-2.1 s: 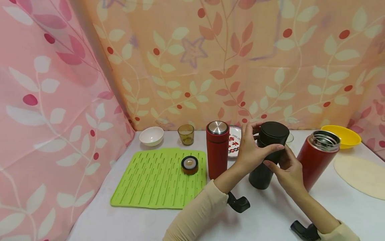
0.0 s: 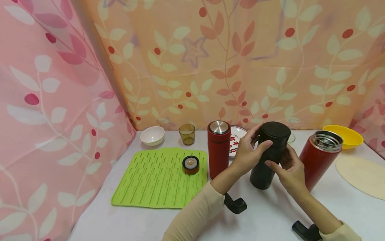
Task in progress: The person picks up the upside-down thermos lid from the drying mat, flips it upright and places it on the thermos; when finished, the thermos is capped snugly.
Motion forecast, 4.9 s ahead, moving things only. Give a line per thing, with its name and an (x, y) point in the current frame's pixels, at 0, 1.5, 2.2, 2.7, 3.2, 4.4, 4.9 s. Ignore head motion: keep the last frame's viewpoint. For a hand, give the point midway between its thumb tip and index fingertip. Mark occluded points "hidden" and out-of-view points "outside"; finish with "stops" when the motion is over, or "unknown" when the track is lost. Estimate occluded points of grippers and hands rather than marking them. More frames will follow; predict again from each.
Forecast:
left hand: (269, 131) (275, 132) (275, 132) (273, 133) (276, 134) stops

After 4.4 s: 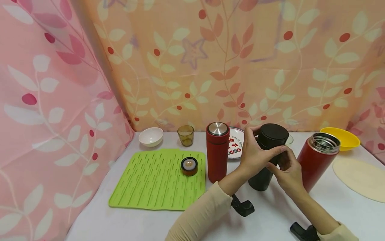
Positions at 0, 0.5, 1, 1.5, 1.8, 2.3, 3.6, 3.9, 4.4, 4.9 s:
red thermos lid with steel top: (189, 166) (189, 166) (189, 166) (189, 166) (189, 166) (189, 166) (189, 166) (189, 165) (190, 166) (193, 157)
left hand: (274, 135) (276, 135) (275, 136) (274, 135) (273, 134) (273, 133) (188, 163) (186, 164) (188, 165) (190, 159)

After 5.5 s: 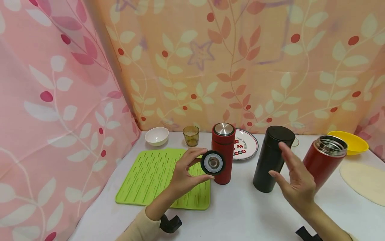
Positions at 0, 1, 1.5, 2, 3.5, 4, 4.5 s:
red thermos lid with steel top: (212, 163) (236, 167) (238, 170) (237, 170) (279, 147) (334, 144) (339, 143)
left hand: (210, 164) (230, 165) (232, 171) (234, 170) (278, 146) (335, 141) (340, 139)
right hand: (273, 159) (248, 167) (245, 164) (245, 170) unknown

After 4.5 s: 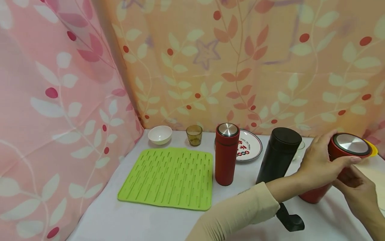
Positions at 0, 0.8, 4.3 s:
red thermos lid with steel top: (350, 148) (342, 146) (341, 147)
left hand: (351, 144) (343, 141) (341, 145)

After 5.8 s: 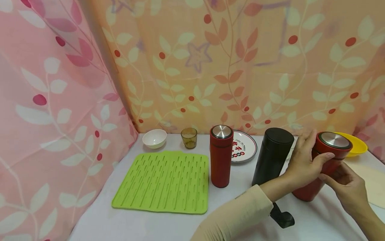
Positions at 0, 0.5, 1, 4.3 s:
left hand: (328, 141) (333, 144) (333, 145) (336, 145)

